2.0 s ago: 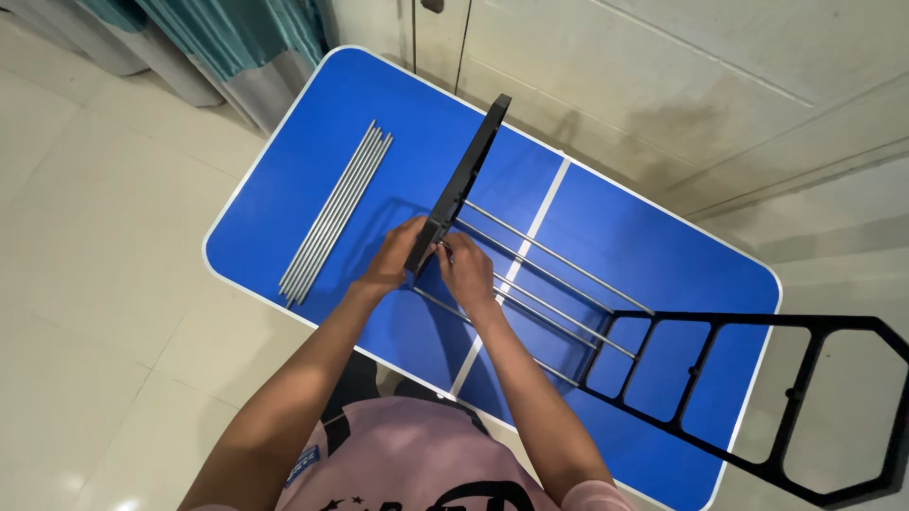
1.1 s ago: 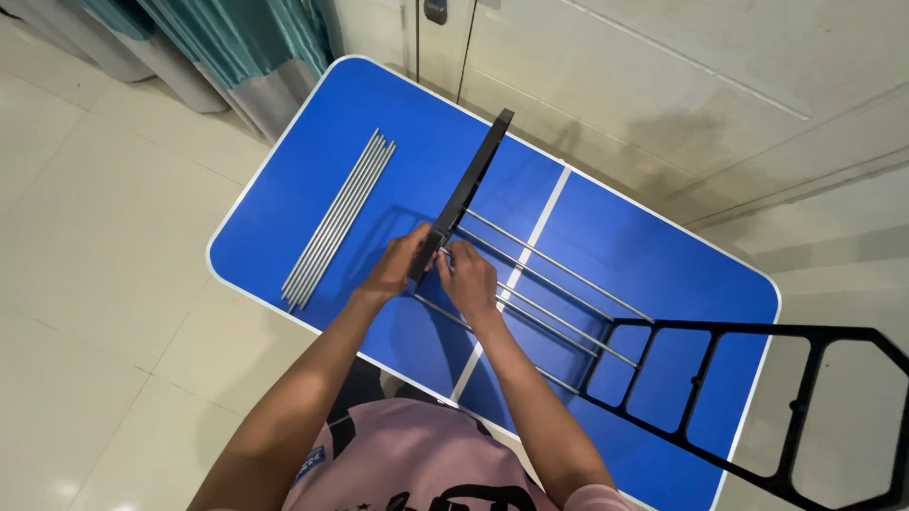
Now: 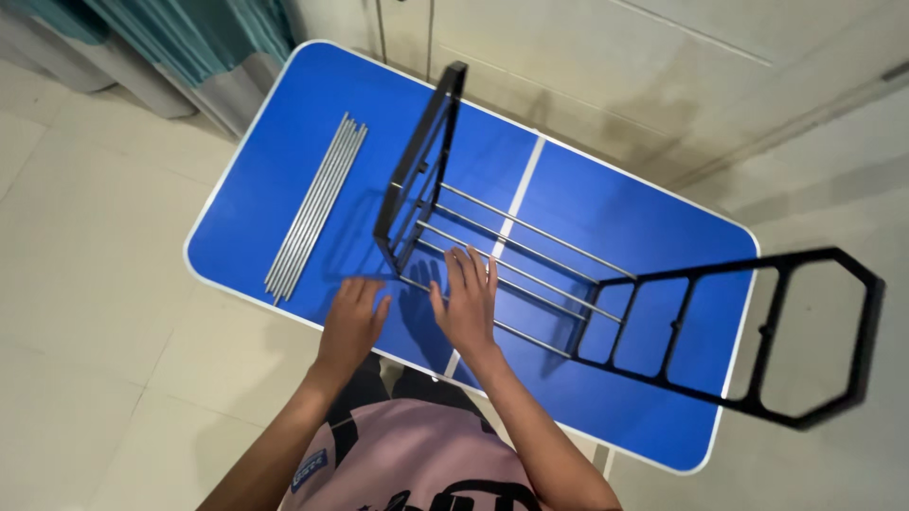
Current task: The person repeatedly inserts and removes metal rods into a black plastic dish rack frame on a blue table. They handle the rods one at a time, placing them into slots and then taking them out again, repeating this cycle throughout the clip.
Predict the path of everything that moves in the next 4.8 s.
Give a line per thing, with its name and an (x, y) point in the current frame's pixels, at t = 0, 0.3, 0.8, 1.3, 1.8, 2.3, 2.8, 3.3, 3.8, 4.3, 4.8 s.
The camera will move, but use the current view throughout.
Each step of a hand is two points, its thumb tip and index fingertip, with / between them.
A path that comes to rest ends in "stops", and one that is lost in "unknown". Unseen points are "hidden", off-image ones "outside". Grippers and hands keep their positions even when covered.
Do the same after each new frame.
silver metal rod: (520, 271) (520, 271) (520, 271) (520, 271) (511, 267) (511, 269) (501, 273) (500, 288) (532, 318) (529, 337) (459, 338)
left hand: (388, 299)/(382, 285) (443, 315)/(438, 296) (540, 322)/(546, 303) (599, 329)/(614, 310) (612, 317)/(615, 311) (614, 316)/(610, 313) (614, 324)/(604, 318) (586, 359)/(589, 357) (575, 357)/(576, 356) (556, 376)/(559, 373) (477, 355)/(481, 351)
right hand: (434, 284)/(449, 253) (463, 301)/(481, 273) (537, 332)/(560, 312) (579, 383)/(579, 376) (634, 328)/(648, 312) (623, 323)/(636, 299) (626, 331)/(638, 313) (600, 384)/(591, 374) (632, 400)/(622, 396) (585, 411)/(586, 403) (527, 379)/(527, 368)

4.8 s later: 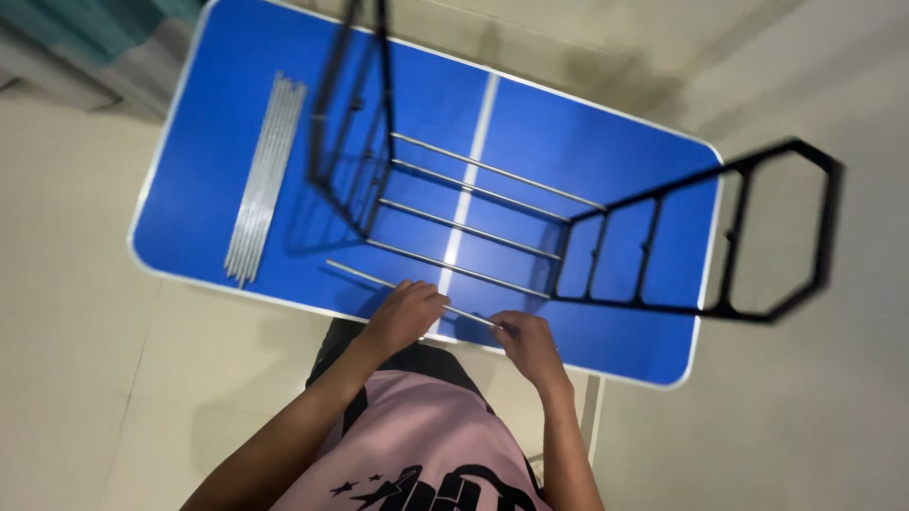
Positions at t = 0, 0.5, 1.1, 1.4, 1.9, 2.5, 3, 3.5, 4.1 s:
silver metal rod: (420, 297) (337, 295) (198, 284) (185, 250) (223, 185) (247, 181) (255, 181) (251, 176) hidden
left hand: (440, 312)/(445, 307) (335, 299)/(343, 287) (200, 292)/(203, 279) (184, 258)/(185, 244) (217, 200)/(214, 192) (244, 182)/(242, 171) (251, 181)/(250, 170) (253, 183)/(249, 171) (267, 228)/(259, 211)
right hand: (493, 329)/(492, 319) (390, 301)/(391, 297) (258, 262)/(250, 257) (245, 228)/(227, 211) (286, 206)/(287, 180) (277, 206)/(280, 169) (277, 202)/(280, 168) (271, 200)/(282, 164) (284, 237)/(295, 196)

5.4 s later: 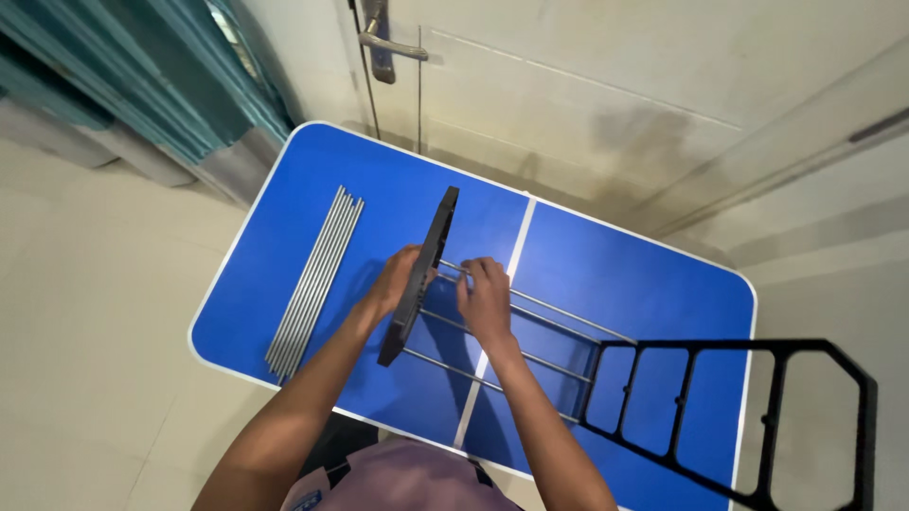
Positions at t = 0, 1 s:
right hand: (463, 276)/(463, 266) (429, 265)/(436, 266)

